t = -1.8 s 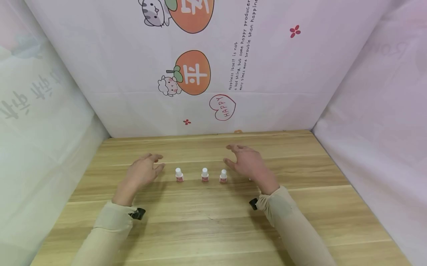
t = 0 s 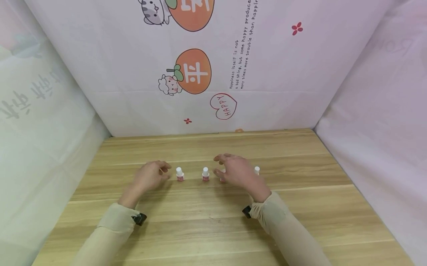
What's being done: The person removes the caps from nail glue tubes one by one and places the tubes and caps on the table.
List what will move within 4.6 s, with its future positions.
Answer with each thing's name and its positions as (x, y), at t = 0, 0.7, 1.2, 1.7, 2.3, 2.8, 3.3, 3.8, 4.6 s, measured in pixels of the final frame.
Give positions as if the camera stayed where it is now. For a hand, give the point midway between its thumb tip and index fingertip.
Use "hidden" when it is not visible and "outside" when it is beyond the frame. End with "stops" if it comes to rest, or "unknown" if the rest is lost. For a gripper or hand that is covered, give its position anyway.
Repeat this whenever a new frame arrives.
small nail glue bottle with pink label: (180, 177) (180, 177) (180, 177) (181, 176) (180, 177) (180, 178) (181, 180) (183, 184) (185, 185)
white nail glue cap: (179, 170) (179, 170) (179, 170) (179, 170) (179, 170) (179, 172) (180, 174) (182, 177) (185, 179)
left hand: (174, 172) (178, 175) (181, 177) (182, 179) (183, 180) (184, 182) (183, 184) (186, 187) (187, 189)
right hand: (218, 166) (214, 170) (209, 176) (203, 182) (201, 183) (199, 183) (199, 182) (197, 181) (191, 181)

